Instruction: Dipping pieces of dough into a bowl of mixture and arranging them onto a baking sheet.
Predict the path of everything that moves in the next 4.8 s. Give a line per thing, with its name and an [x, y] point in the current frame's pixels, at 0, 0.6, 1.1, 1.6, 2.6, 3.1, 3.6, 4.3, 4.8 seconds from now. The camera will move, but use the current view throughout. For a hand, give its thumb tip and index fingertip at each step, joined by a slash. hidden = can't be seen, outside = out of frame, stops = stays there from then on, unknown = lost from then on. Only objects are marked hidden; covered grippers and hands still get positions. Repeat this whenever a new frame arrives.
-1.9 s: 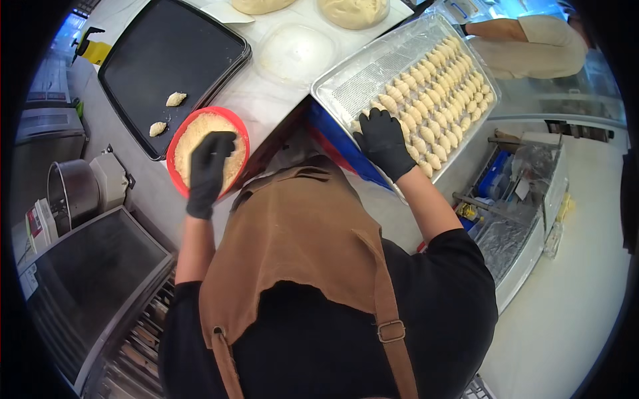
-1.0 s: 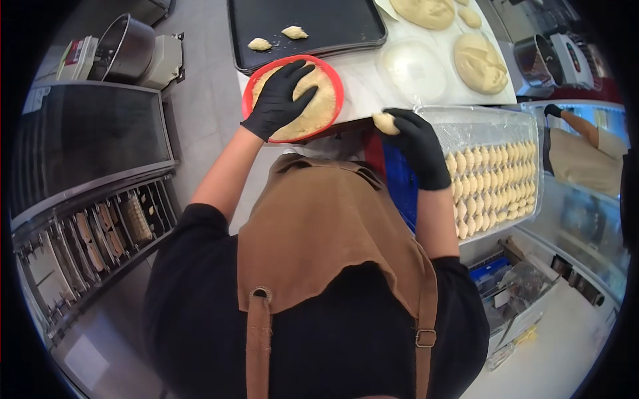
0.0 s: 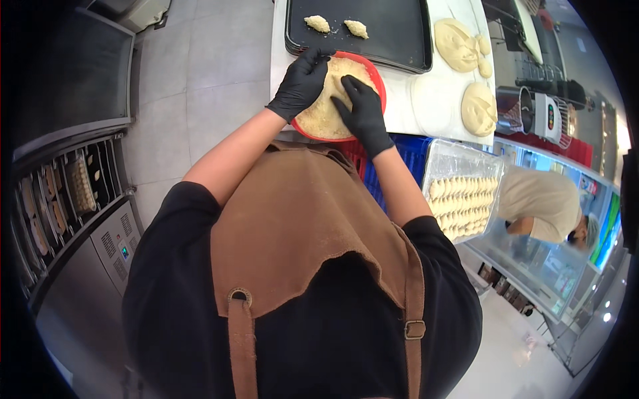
small rolled dough piece: [341, 90] [347, 90] [352, 89] [343, 96] [335, 80] [327, 86] [357, 70] [376, 30] [382, 33]
left hand: [325, 68]/[332, 56] [309, 67]/[317, 55] [334, 88]/[347, 65] [332, 110]/[341, 88] [321, 96]/[322, 78] [305, 94]/[317, 76] [343, 95]/[344, 64] [330, 99]/[335, 81] [324, 100]/[333, 81]
right hand: [338, 96]/[347, 79] [332, 116]/[340, 93] [359, 86]/[351, 80] [356, 88]/[344, 90] [346, 87]/[340, 70] [360, 85]/[351, 79] [367, 70]/[359, 67] [381, 32]/[385, 33] [374, 42]/[382, 29]

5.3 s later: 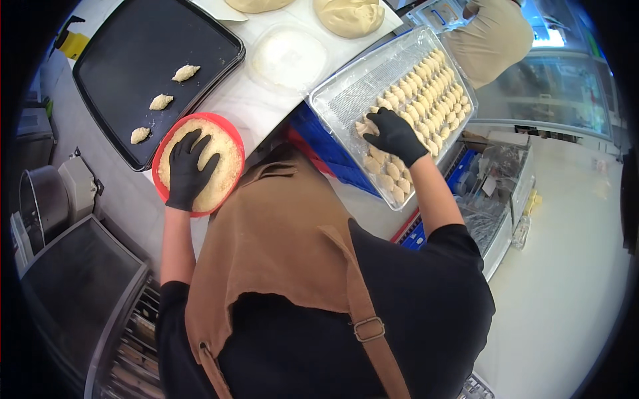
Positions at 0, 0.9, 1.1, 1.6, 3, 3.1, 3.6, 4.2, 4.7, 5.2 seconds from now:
small rolled dough piece: [365, 128] [284, 112] [203, 136] hidden [203, 63] [210, 48] stops
left hand: [214, 157]/[208, 136] [219, 165]/[217, 147] [175, 165]/[170, 153] [170, 170]/[168, 157] [202, 169]/[185, 153] [203, 168]/[187, 152] [203, 170]/[187, 157] [203, 170]/[190, 158] [193, 165]/[180, 153] [164, 108]/[165, 98]
right hand: [370, 130]/[371, 119] [293, 111]/[279, 105] [205, 134]/[200, 126] [199, 166]/[186, 150] [209, 51]/[209, 55] [213, 40]/[215, 43] [206, 58]/[208, 47] [188, 78]/[179, 63] [187, 80]/[181, 64] [377, 73]/[375, 67]

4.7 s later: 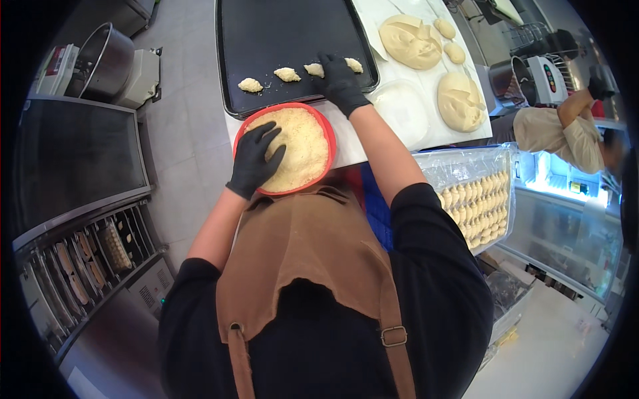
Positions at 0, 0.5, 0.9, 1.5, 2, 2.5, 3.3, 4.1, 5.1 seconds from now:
small rolled dough piece: hidden [432, 206] [430, 201] [405, 169] [291, 131] [289, 136] [287, 143] [275, 146] [252, 52]
left hand: [282, 145]/[279, 127] [284, 80]/[290, 72] [284, 81]/[294, 65] [305, 155]/[312, 136] [265, 139]/[268, 125] [255, 136]/[259, 122] [279, 148]/[276, 127] [279, 155]/[276, 139] [289, 161]/[285, 144]
right hand: [318, 74]/[322, 58] [461, 172]/[462, 166] [423, 206]/[431, 197] [416, 164]/[411, 159] [287, 134]/[291, 118] [282, 167]/[278, 148] [297, 146]/[292, 136] [298, 140]/[303, 119] [251, 54]/[262, 45]

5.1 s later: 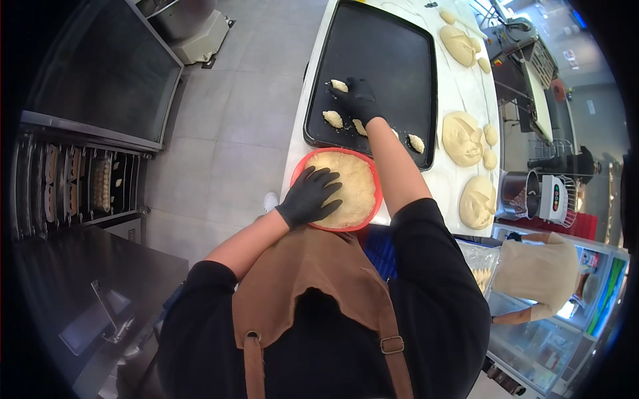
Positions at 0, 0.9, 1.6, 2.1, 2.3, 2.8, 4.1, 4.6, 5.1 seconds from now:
small rolled dough piece: hidden [441, 272] [433, 249] [345, 198] [345, 195] [346, 186] [336, 183] [338, 184] [375, 113]
left hand: [336, 202]/[339, 186] [345, 208]/[363, 185] [344, 205]/[352, 194] [324, 167]/[336, 158] [325, 167]/[336, 157] [323, 176]/[334, 162] [325, 191]/[327, 178] [325, 189]/[334, 171] [337, 201]/[344, 179]
right hand: [340, 88]/[350, 84] [436, 273]/[442, 265] [430, 251]/[436, 242] [340, 205]/[349, 190] [333, 199]/[343, 182] [347, 184]/[347, 178] [351, 189]/[347, 173] [352, 186]/[347, 176] [383, 112]/[376, 111]

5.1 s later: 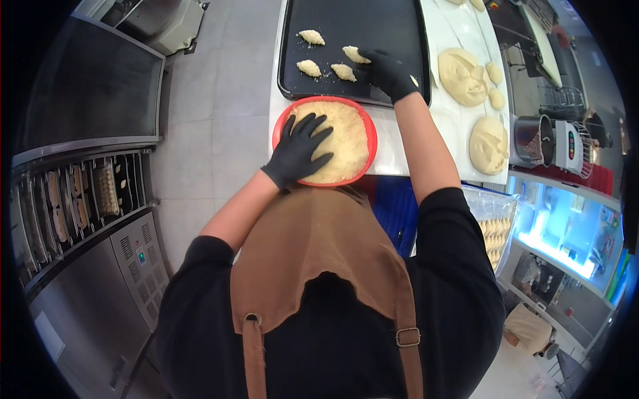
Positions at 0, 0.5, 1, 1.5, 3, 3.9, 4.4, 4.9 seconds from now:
small rolled dough piece: [355, 55] [348, 37] stops
small rolled dough piece: hidden hidden [454, 228] [460, 230] [347, 135] [375, 44] stops
left hand: [327, 154]/[330, 129] [327, 157]/[331, 137] [331, 150]/[343, 126] [343, 146]/[355, 121] [325, 136]/[337, 111] [318, 140]/[324, 122] stops
right hand: [364, 52]/[357, 54] [364, 34]/[368, 38] [454, 224]/[462, 221] [453, 233]/[466, 227] [352, 133]/[345, 128] [380, 37]/[388, 38] [373, 50]/[381, 44] [340, 41]/[341, 20]

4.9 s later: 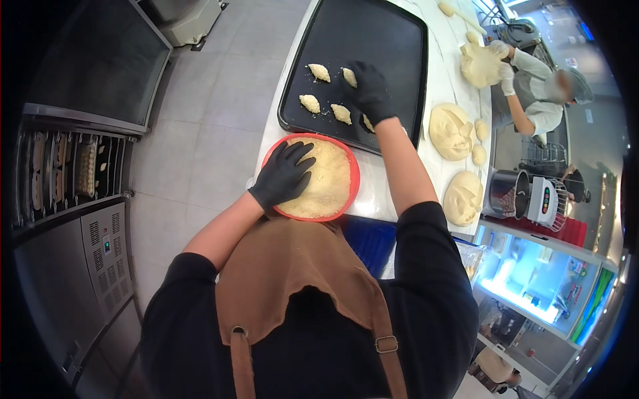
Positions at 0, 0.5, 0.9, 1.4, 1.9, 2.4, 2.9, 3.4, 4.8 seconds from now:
small rolled dough piece: hidden hidden hidden [394, 291] [419, 272] [380, 196] [327, 185] [331, 172] [336, 151]
left hand: [307, 173]/[314, 160] [306, 180]/[313, 165] [300, 174]/[311, 156] [302, 171]/[313, 158] [303, 176]/[312, 159] [322, 192]/[334, 178] [295, 158]/[310, 149] [310, 173]/[326, 156] [312, 179]/[314, 151]
right hand: [343, 80]/[350, 60] [319, 75]/[325, 62] [426, 255]/[425, 257] [389, 292]/[395, 286] [414, 272]/[424, 267] [389, 199]/[383, 189] [314, 191]/[322, 173] [336, 179]/[336, 167] [350, 152]/[342, 147]

